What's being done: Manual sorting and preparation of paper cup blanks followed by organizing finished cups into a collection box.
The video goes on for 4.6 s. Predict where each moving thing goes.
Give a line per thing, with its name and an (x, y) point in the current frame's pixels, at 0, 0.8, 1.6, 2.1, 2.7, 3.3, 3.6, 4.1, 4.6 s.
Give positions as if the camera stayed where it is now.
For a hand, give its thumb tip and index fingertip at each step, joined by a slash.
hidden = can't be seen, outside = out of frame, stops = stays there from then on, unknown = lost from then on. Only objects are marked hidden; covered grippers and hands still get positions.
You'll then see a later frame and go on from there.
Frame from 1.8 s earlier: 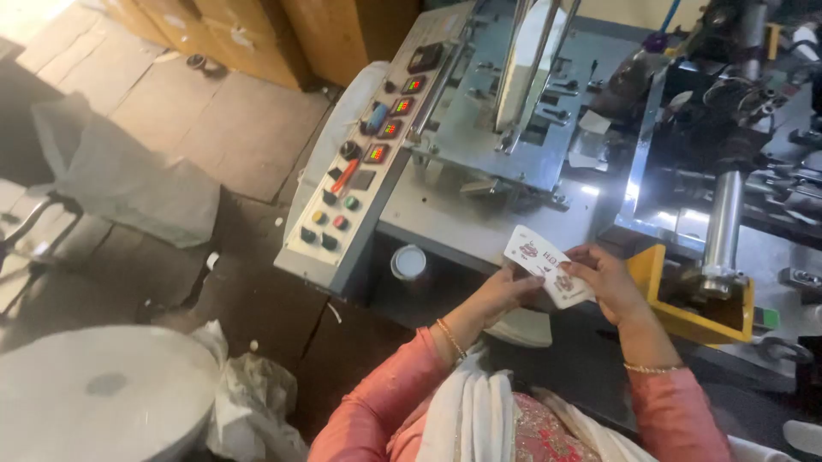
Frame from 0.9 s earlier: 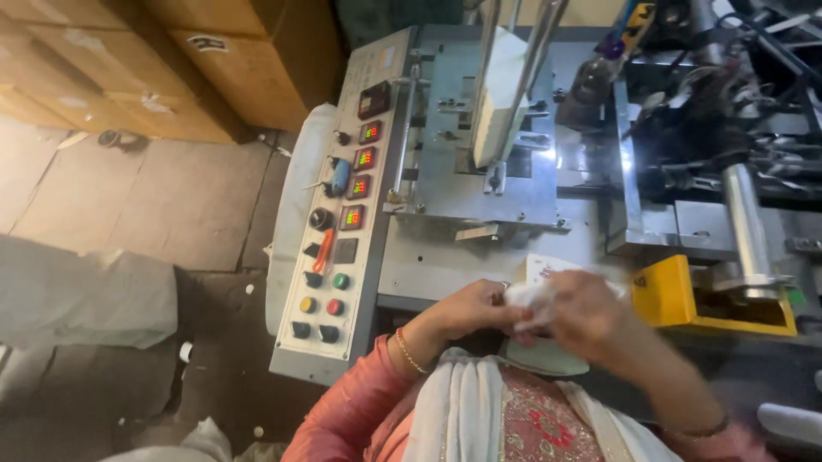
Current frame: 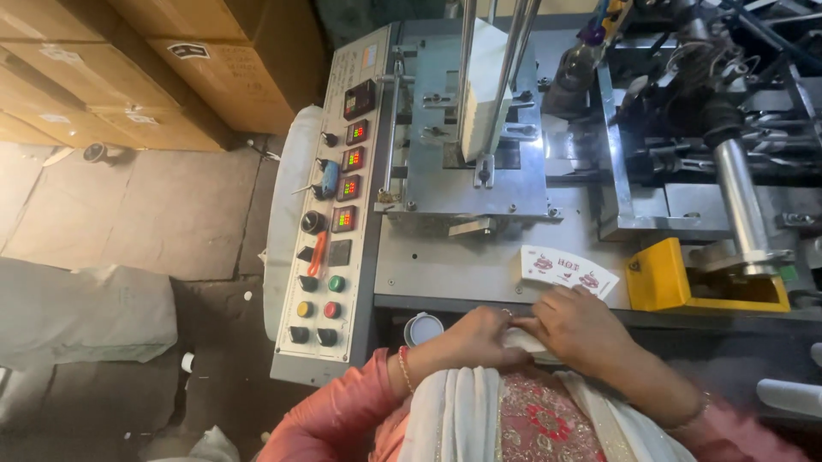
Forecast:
pile of flexed printed cup blanks: (527, 341) (468, 285) (458, 273) stops
small bunch of cup blanks: hidden hidden (527, 329) (522, 343) (484, 292) (475, 276) (477, 276) (457, 269) hidden
left hand: (525, 363)/(514, 343) (461, 283)/(459, 271) (512, 345)/(515, 333) (519, 365)/(518, 337) (486, 312)/(486, 297) (466, 298)/(454, 266) (467, 286)/(452, 264) (420, 229)/(422, 219) (507, 325)/(512, 323)
right hand: (523, 328)/(541, 320) (552, 286)/(551, 261) (539, 346)/(528, 324) (534, 370)/(523, 329) (492, 311)/(491, 272) (539, 279)/(537, 261) (554, 285)/(559, 269) (552, 283)/(554, 261) (525, 341)/(523, 323)

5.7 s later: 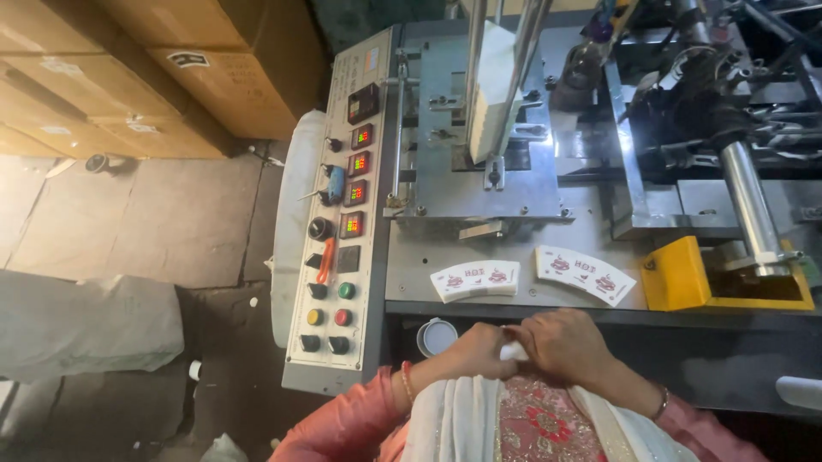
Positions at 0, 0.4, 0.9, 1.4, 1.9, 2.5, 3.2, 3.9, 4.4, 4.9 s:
small bunch of cup blanks: (512, 350) (489, 269) (486, 276) hidden hidden hidden hidden hidden hidden hidden
small bunch of cup blanks: hidden hidden hidden (519, 321) (517, 333) (515, 347) (488, 271) hidden hidden hidden
small bunch of cup blanks: hidden hidden hidden hidden hidden hidden hidden (549, 282) (526, 336) (520, 333)
left hand: (518, 372)/(525, 350) (489, 291)/(480, 283) (484, 295)/(470, 270) (522, 332)/(521, 323) (525, 376)/(519, 365) (519, 364)/(522, 345) (485, 292)/(463, 269) (518, 307)/(510, 295) (524, 365)/(507, 349) (532, 360)/(530, 322)
right hand: (513, 335)/(528, 338) (512, 271)/(503, 252) (572, 293)/(568, 270) (543, 355)/(545, 345) (545, 378)/(539, 363) (510, 326)/(531, 333) (535, 265)/(536, 258) (562, 309)/(560, 288) (552, 346)/(549, 331) (531, 342)/(534, 318)

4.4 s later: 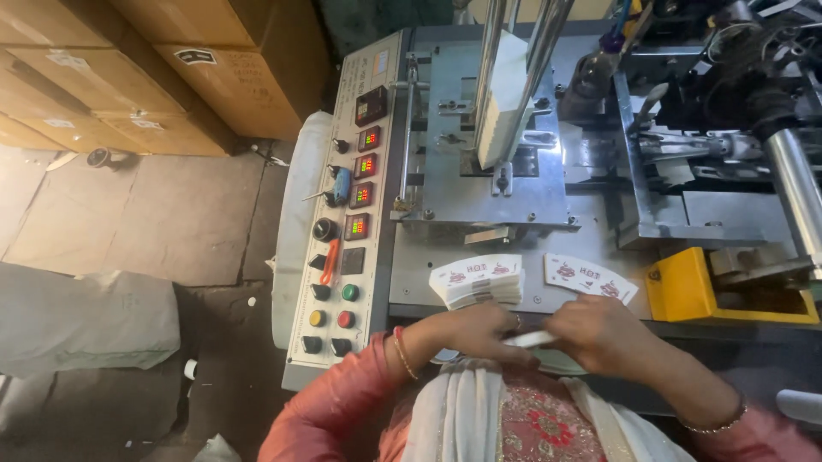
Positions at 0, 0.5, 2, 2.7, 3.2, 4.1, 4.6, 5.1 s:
stack of printed cup blanks: (590, 278) (590, 278) (590, 278) (590, 278) (590, 278) (590, 278) (590, 278) (566, 268)
pile of flexed printed cup blanks: (477, 280) (477, 280) (500, 286) (498, 289) (482, 198) (559, 8) (508, 41) hidden
left hand: (527, 368)/(510, 351) (535, 363)/(533, 325) (489, 296)/(501, 262) (472, 293)/(486, 263) (487, 222)/(494, 181) (428, 242)/(419, 252) (437, 272)/(437, 268) (481, 281)/(476, 280)
right hand: (555, 349)/(552, 334) (534, 345)/(538, 321) (517, 306)/(516, 270) (506, 320)/(506, 252) (503, 251)/(507, 220) (564, 70)/(585, 47) (522, 119)/(519, 118) (572, 288)/(577, 270)

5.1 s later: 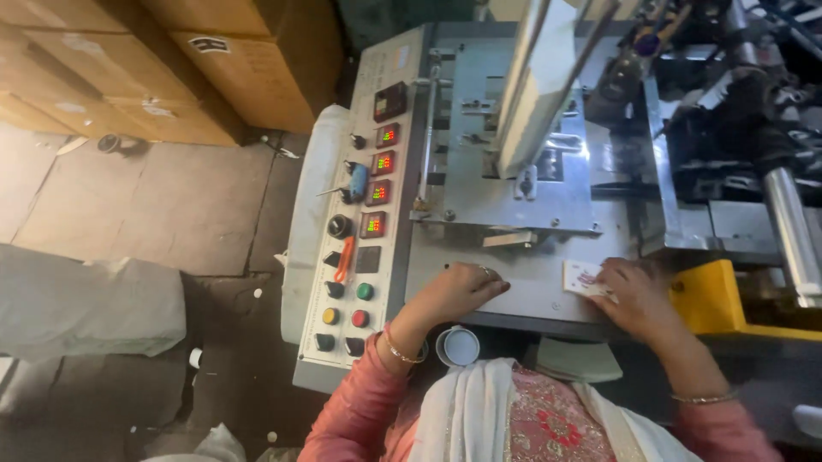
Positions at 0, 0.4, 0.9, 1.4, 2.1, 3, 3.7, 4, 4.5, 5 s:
stack of printed cup blanks: (591, 280) (561, 303) (550, 319) (540, 334) (522, 339) (517, 299) (494, 236) (493, 253) (466, 278) (466, 278)
left hand: (504, 289)/(498, 287) (554, 315)/(551, 318) (537, 376)/(530, 357) (533, 350)/(539, 328) (544, 349)/(533, 336) (523, 309)/(524, 293) (490, 250)/(483, 258) (481, 263)/(472, 259) (436, 273)/(416, 269) (546, 358)/(532, 359)
right hand: (594, 300)/(600, 283) (566, 338)/(567, 311) (564, 370)/(567, 364) (551, 322)/(547, 320) (559, 337)/(550, 320) (516, 281)/(533, 284) (476, 193)/(492, 197) (495, 208)/(515, 211) (628, 367)/(632, 377) (582, 353)/(598, 367)

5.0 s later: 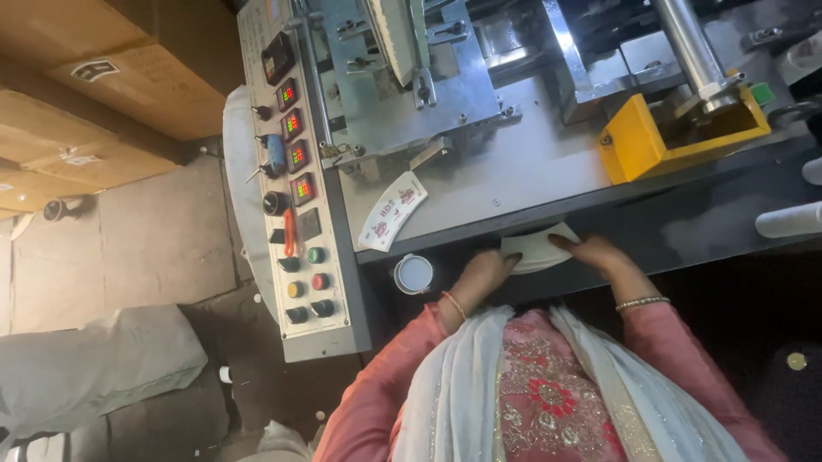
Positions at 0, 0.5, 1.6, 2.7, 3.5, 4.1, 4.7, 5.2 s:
thick stack of cup blanks: (538, 249) (536, 248) (571, 196) (562, 151) (535, 151) stops
small bunch of cup blanks: hidden hidden hidden hidden (511, 251) (496, 258) (402, 216) (442, 224)
left hand: (518, 257)/(508, 263) (512, 254)/(506, 263) (532, 159)/(544, 162) (491, 194)/(490, 185) (518, 264)/(516, 252) (508, 275)/(498, 253) (399, 226)/(400, 235) (438, 253)/(414, 219)
right hand: (551, 240)/(574, 247) (542, 244)/(552, 224) (594, 244)/(579, 224) (563, 160)/(574, 136) (535, 256)/(537, 244) (482, 244)/(495, 231) (411, 221)/(396, 210) (454, 218)/(455, 207)

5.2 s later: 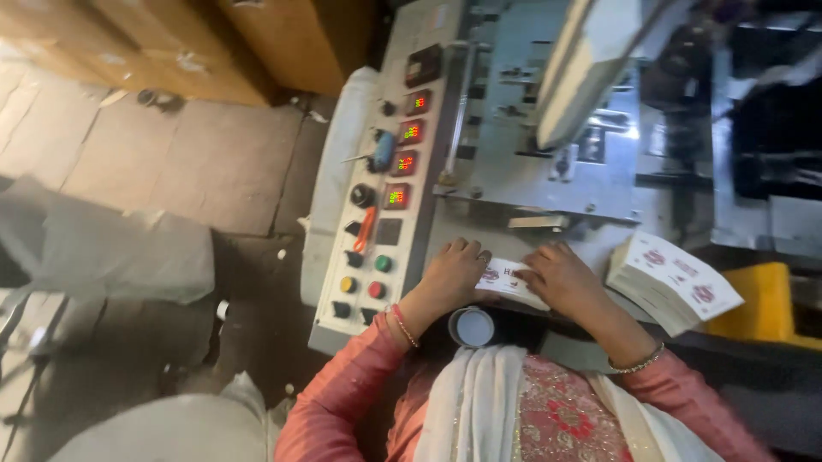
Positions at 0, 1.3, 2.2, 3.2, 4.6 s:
small bunch of cup blanks: (507, 276) (556, 268) hidden hidden hidden
small bunch of cup blanks: hidden (574, 330) (569, 260) (557, 264) (557, 264)
small bunch of cup blanks: hidden hidden hidden (657, 266) (556, 321)
left hand: (495, 303)/(485, 260) (567, 348)/(577, 328) (561, 278)/(555, 264) (577, 291)/(575, 292) (556, 339)/(568, 318)
right hand: (522, 277)/(526, 265) (596, 338)/(589, 325) (607, 275)/(591, 246) (658, 299)/(681, 282) (562, 305)/(575, 312)

